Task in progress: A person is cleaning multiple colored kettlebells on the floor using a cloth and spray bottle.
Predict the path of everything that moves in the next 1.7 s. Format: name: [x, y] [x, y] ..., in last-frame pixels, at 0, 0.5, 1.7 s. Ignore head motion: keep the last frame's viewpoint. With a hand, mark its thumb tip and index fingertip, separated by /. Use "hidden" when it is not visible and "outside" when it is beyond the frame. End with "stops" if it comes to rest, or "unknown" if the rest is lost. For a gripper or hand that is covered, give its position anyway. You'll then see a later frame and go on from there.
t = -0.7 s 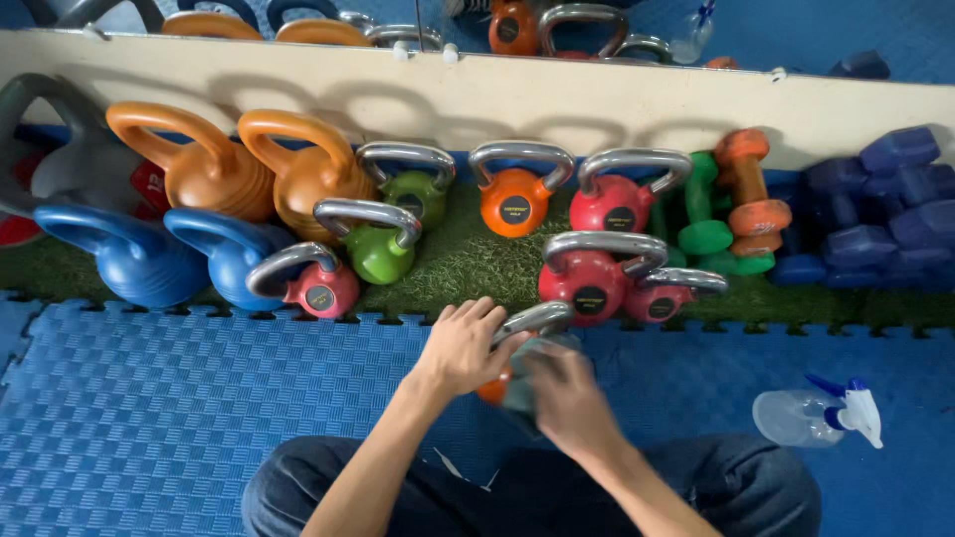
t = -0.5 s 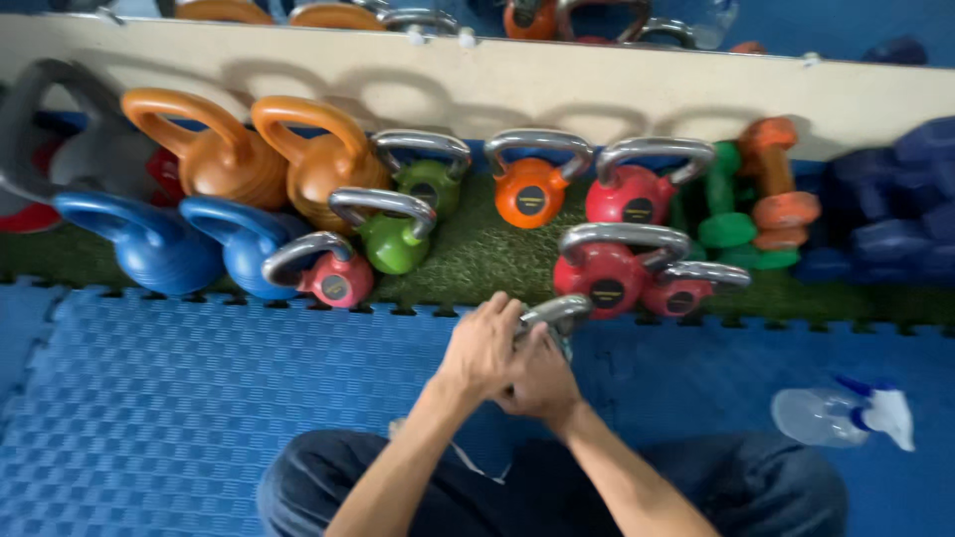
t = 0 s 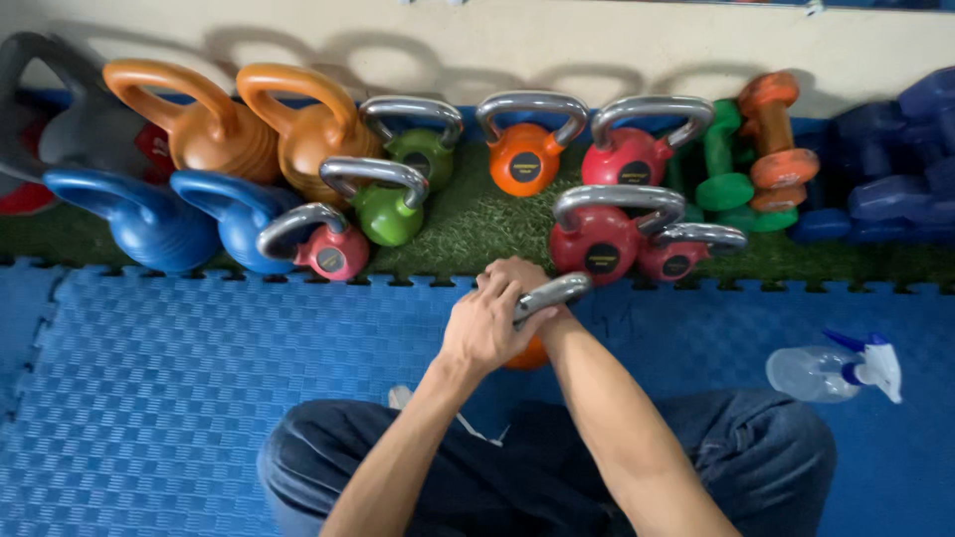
orange kettlebell with chrome handle: [528, 331] [518, 303] [503, 285]
left hand: [554, 322]/[520, 313] [532, 275]/[502, 273] [478, 245]/[454, 270]
right hand: [489, 292]/[489, 304] [519, 346]/[514, 335] [566, 306]/[558, 291]

